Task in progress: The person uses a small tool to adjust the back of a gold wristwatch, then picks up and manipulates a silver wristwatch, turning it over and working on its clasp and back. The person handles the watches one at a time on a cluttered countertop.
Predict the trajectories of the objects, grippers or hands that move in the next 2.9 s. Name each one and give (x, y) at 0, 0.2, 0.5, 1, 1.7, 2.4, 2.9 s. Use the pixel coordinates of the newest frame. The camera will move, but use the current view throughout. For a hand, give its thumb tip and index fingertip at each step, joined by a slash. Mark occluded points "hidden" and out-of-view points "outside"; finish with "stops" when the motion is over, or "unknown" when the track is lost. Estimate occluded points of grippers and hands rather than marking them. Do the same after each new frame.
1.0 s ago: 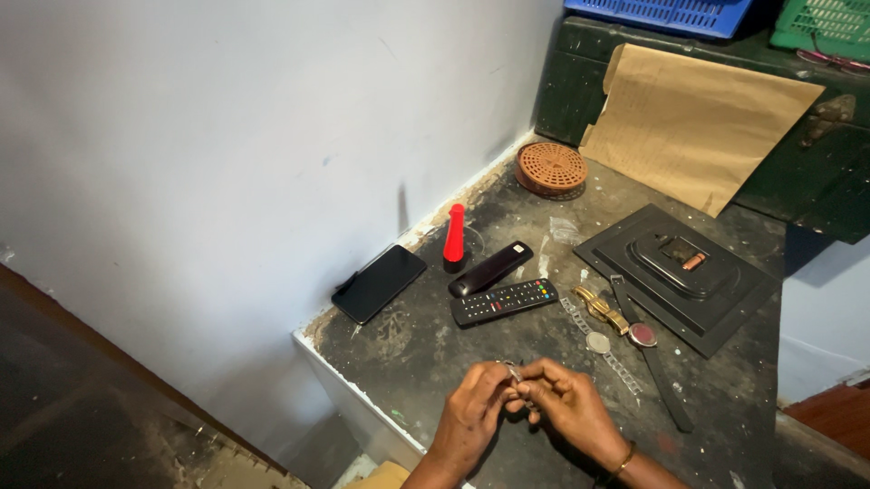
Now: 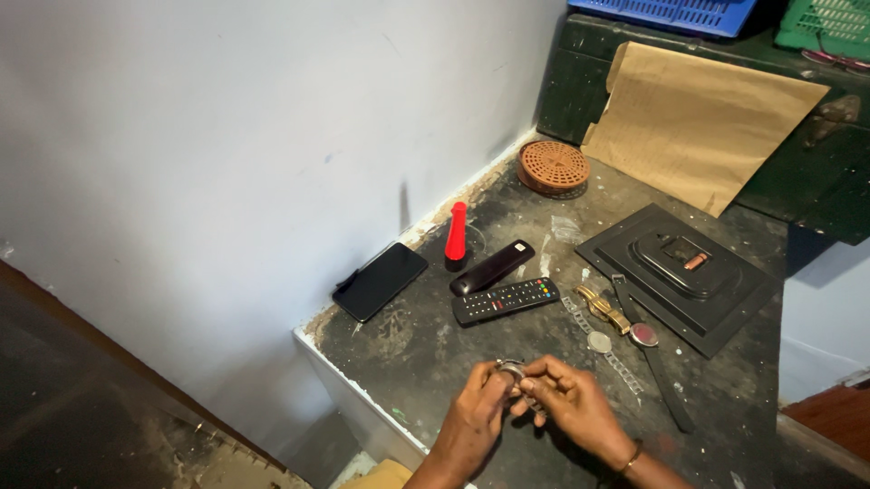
left hand: (504, 399)/(511, 381) (512, 385)/(494, 367) (514, 391)/(497, 339) (528, 400)/(501, 331) (506, 394)/(497, 334) (510, 396)/(499, 338) (513, 395)/(503, 347)
right hand: (527, 382)/(518, 379) (528, 374)/(518, 373) (534, 366)/(521, 366) (528, 381)/(525, 383) (520, 392)/(521, 364) (523, 394)/(521, 376) (525, 400)/(522, 379)

